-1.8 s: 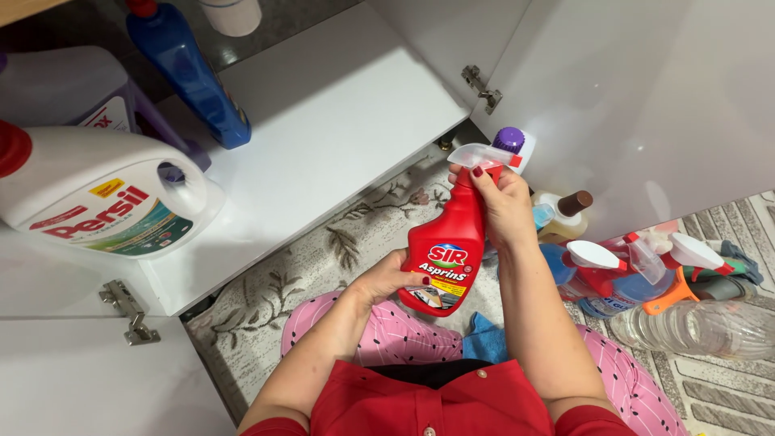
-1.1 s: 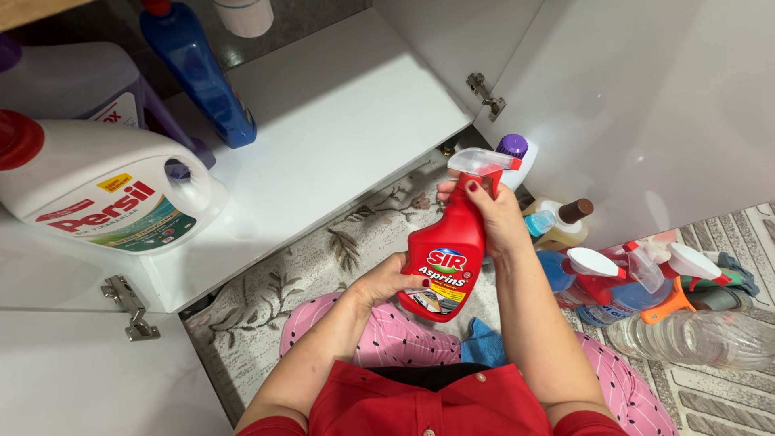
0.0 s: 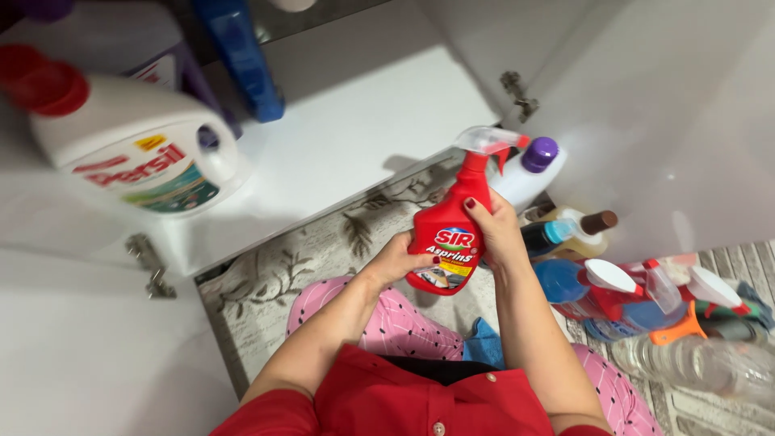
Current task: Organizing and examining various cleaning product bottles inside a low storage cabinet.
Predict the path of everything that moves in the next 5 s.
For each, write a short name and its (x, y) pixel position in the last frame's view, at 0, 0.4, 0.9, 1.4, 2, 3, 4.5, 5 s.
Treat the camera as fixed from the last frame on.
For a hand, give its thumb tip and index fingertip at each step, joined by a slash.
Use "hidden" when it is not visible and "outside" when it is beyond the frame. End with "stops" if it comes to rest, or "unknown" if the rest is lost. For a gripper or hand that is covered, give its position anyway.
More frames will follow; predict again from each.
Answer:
red Sir Asprins spray bottle: (454, 229) (449, 217) (429, 200) (427, 197) (405, 199) (284, 134) (287, 124) (283, 115)
left hand: (436, 261)/(440, 241) (432, 245)/(435, 230) (414, 227)/(417, 216) (414, 226)/(416, 214) (396, 248)/(395, 218) (300, 184)/(275, 159) (294, 186)/(270, 160) (291, 191)/(272, 157)
right hand: (470, 198)/(461, 187) (450, 216)/(461, 196) (417, 256)/(435, 230) (424, 255)/(434, 232) (427, 260)/(434, 220) (363, 300)/(347, 270) (312, 193)/(324, 135) (310, 190)/(317, 130)

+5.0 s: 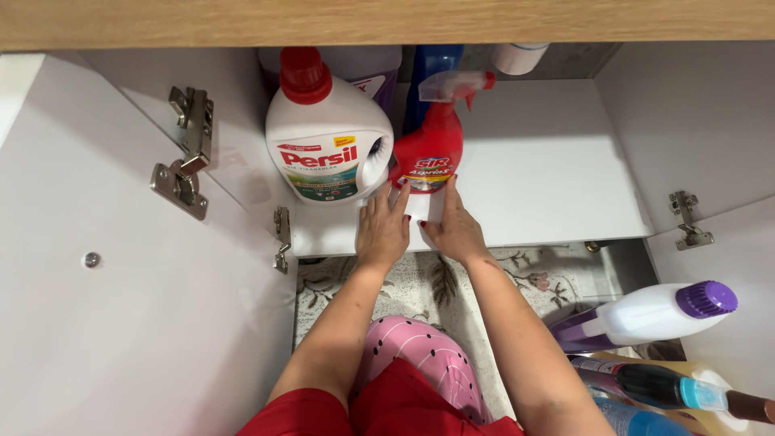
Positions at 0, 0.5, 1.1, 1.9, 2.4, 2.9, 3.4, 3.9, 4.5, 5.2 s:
black Domestos bottle with teal cap: (638, 383) (638, 383) (638, 383) (638, 383) (631, 388) (584, 376) (583, 343) (586, 345) (577, 336) (591, 330)
left hand: (407, 219)/(408, 182) (408, 217)/(405, 195) (426, 229)/(424, 214) (526, 352)/(526, 348) (527, 357)/(526, 354) (522, 414)/(539, 371) (528, 371)/(546, 372) (530, 357)/(540, 367) (533, 394)/(553, 360) (542, 377)/(539, 334)
right hand: (424, 225)/(458, 174) (444, 262)/(448, 225) (530, 400)/(526, 379) (619, 400)/(691, 415) (596, 378)/(644, 389) (563, 379)/(587, 366) (561, 385)/(568, 357) (566, 384)/(567, 360) (547, 385)/(562, 357) (537, 393)/(567, 357)

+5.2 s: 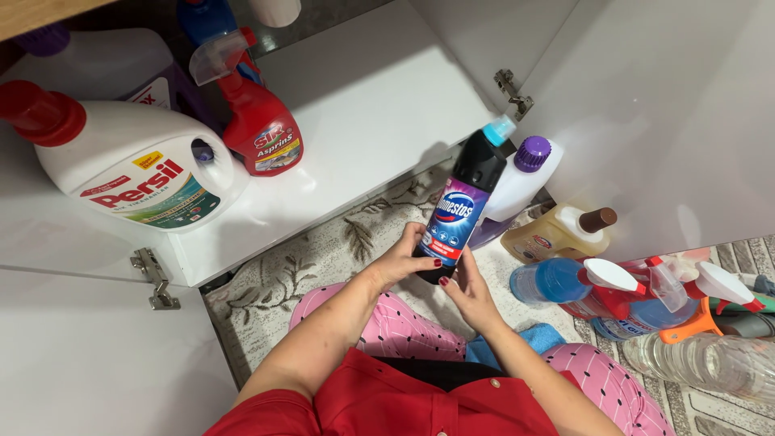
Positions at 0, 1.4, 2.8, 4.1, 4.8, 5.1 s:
black Domestos bottle with teal cap: (460, 206) (426, 195) (265, 144) (242, 122) stops
left hand: (439, 265)/(433, 232) (415, 255)/(429, 224) (310, 178)/(259, 176) (295, 161)/(238, 162) (388, 226)/(355, 203) (449, 267)/(431, 242)
right hand: (441, 280)/(454, 238) (411, 300)/(424, 262) (356, 260)/(351, 215) (361, 287)/(353, 256) (401, 285)/(404, 257) (458, 283)/(464, 260)

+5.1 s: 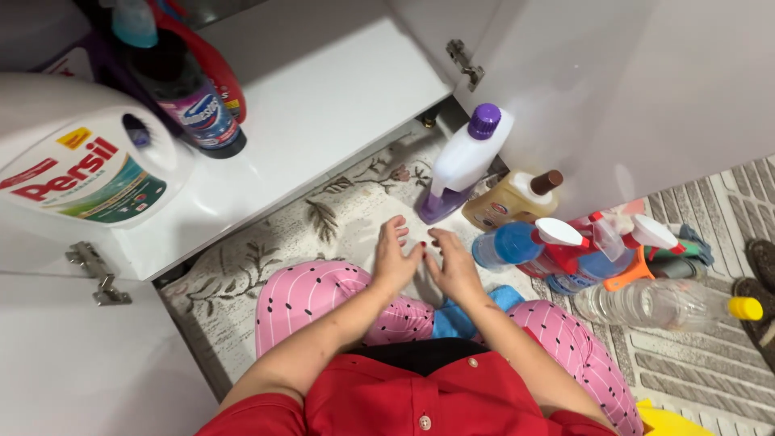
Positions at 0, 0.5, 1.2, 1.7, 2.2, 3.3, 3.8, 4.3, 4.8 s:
Asperox bottle with purple cap and lavender liquid: (464, 163) (464, 163) (449, 183) (419, 225) (423, 221) (422, 216) stops
left hand: (415, 242)/(396, 218) (404, 226)/(392, 215) (386, 212)/(380, 210) (366, 202)/(383, 202) stops
right hand: (426, 257)/(430, 232) (437, 220)/(449, 197) (446, 211)/(463, 200) (473, 214)/(450, 224) (467, 210)/(454, 206) (444, 224)/(451, 199) (440, 232)/(452, 197) stops

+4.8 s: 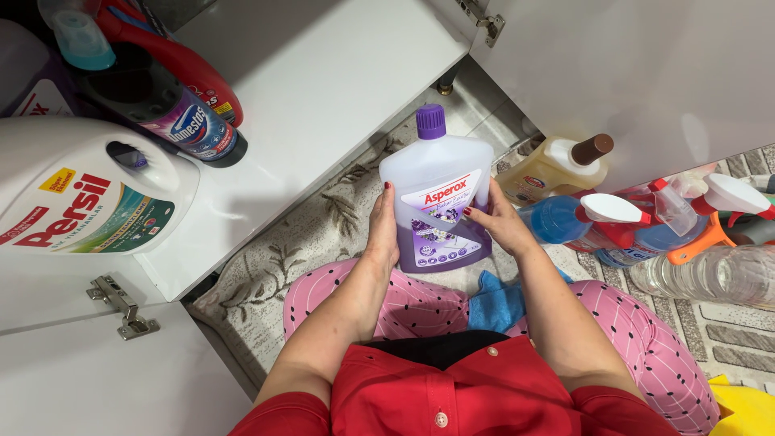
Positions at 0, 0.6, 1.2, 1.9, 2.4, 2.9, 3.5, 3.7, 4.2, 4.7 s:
Asperox bottle with purple cap and lavender liquid: (438, 199) (440, 198) (439, 200) (439, 201) (440, 200) (439, 200) (431, 194) (428, 196) (411, 173) (263, 150)
left hand: (387, 184)/(401, 184) (388, 184)/(403, 184) (388, 184)/(402, 185) (389, 186)/(404, 185) (391, 186)/(403, 188) (392, 185)/(402, 190) (381, 179)/(397, 179) (411, 193)/(402, 184) (400, 192)/(370, 158) (261, 194)/(188, 174)
right hand: (465, 212)/(474, 171) (465, 212)/(474, 172) (465, 211)/(473, 171) (465, 211)/(474, 171) (467, 209)/(479, 170) (467, 208)/(478, 170) (457, 205)/(467, 167) (455, 204)/(465, 166) (442, 186)/(450, 146) (328, 164)/(322, 111)

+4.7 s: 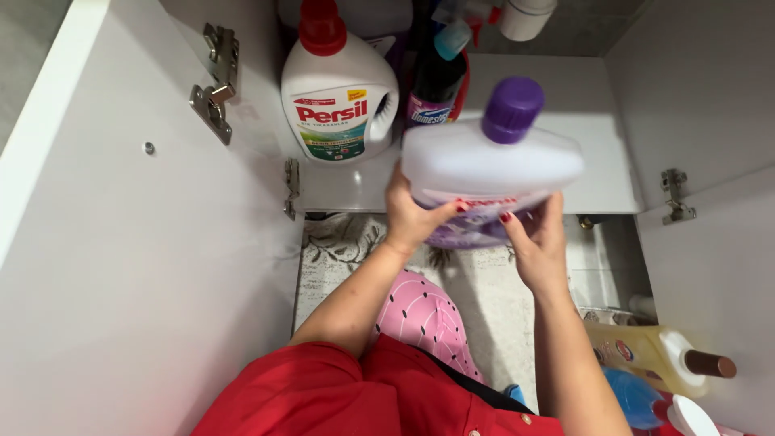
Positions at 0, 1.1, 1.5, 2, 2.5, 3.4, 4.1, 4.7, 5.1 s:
Asperox bottle with purple cap and lavender liquid: (487, 177) (354, 119) (360, 114) (356, 110) (352, 119) (353, 140) stops
left hand: (459, 200)/(426, 154) (422, 150)/(362, 120) (430, 154)/(379, 120) (404, 163)/(375, 137) (402, 170)/(369, 142) (502, 239)/(508, 208) (547, 289)/(553, 259) (573, 343)/(575, 309) (573, 336)/(577, 307)
right hand: (505, 216)/(531, 182) (400, 181)/(414, 126) (393, 185)/(408, 134) (415, 228)/(410, 194) (401, 259)/(394, 226) (492, 269)/(487, 258) (532, 311)/(540, 292) (598, 371)/(615, 355) (712, 368)/(746, 355)

